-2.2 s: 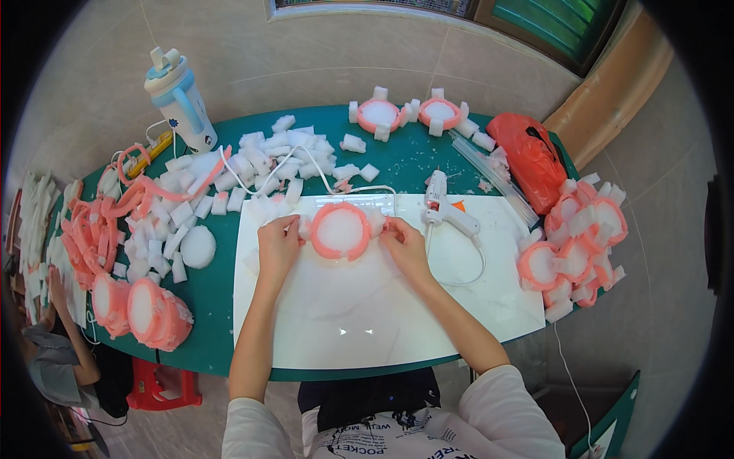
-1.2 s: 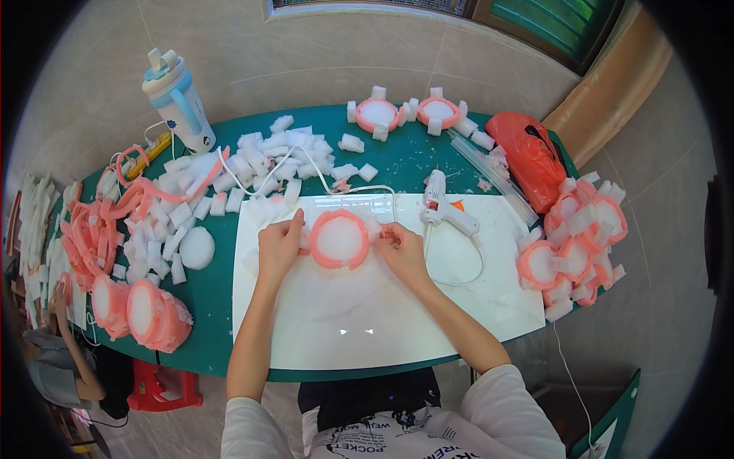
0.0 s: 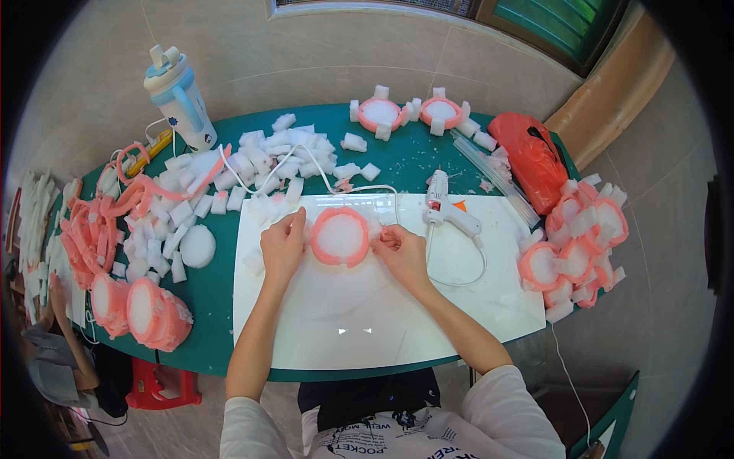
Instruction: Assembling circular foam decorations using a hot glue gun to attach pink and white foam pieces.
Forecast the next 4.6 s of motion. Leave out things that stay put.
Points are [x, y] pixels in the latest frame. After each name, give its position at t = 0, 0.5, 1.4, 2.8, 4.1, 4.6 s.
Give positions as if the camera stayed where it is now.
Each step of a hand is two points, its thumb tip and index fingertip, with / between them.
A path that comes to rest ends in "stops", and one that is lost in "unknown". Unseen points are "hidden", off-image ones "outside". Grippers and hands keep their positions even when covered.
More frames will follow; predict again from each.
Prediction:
pink foam ring with white center and white tabs: [339, 236] [341, 236] [342, 236] [359, 215] [541, 289] [537, 282]
left hand: [301, 210]/[303, 219] [305, 211]/[305, 221] [315, 216]/[309, 220] [328, 230]/[314, 205] [336, 234]/[336, 232] [336, 236]/[337, 234]
right hand: [374, 240]/[378, 233] [373, 241]/[376, 234] [373, 241]/[377, 232] [368, 239]/[369, 236] [541, 310]/[526, 308] [547, 306]/[537, 295]

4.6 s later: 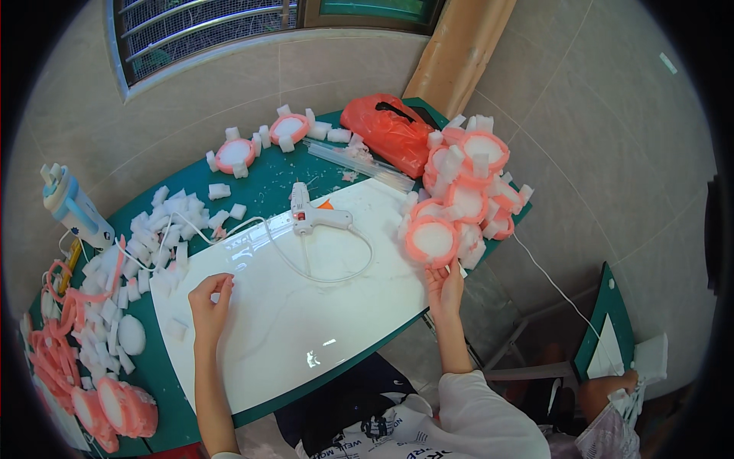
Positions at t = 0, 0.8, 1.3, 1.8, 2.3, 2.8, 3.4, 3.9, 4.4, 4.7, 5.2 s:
pink foam ring with white center and white tabs: [432, 240] [430, 230] stops
pink foam ring with white center: [111, 404] [111, 404] [111, 404] [111, 404] [111, 404] [115, 402] [104, 432] hidden [184, 272] [215, 270] [215, 269]
white hot glue gun: [309, 213] [309, 213] [309, 213] [309, 213] [309, 213] [309, 213] [309, 213] [309, 213] [309, 213] [308, 212] [312, 187]
small white foam block: [177, 328] [177, 328] [177, 328] [177, 328] [177, 328] [177, 328] [160, 315] hidden hidden hidden hidden
left hand: [227, 281]/[228, 278] [234, 285]/[235, 283] [243, 291]/[243, 288] [245, 286]/[247, 279] [126, 351]/[97, 350] [130, 400]/[107, 404] [124, 429]/[103, 441] unknown
right hand: [458, 256]/[444, 251] [431, 248]/[426, 244] [431, 245]/[425, 249] [420, 271]/[415, 279] [386, 269]/[387, 273] [349, 288]/[350, 285] [181, 335]/[174, 332] [173, 326]/[169, 325] [336, 225]/[332, 203] [330, 225]/[326, 205] [314, 213]/[313, 201]

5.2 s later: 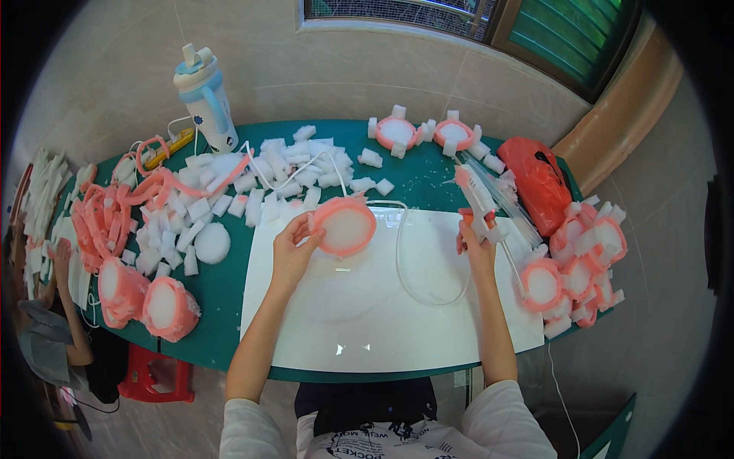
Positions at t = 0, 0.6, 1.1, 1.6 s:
pink foam ring with white center: [343, 227] [346, 228] [353, 238] [353, 238]
white hot glue gun: [478, 204] [436, 244] [414, 255] [417, 254]
left hand: [324, 231]/[315, 212] [336, 244]/[322, 204] [345, 256]/[341, 231] [346, 256]/[339, 233]
right hand: [460, 225]/[462, 214] [424, 269]/[416, 253] [406, 277]/[404, 268] [408, 276]/[412, 272]

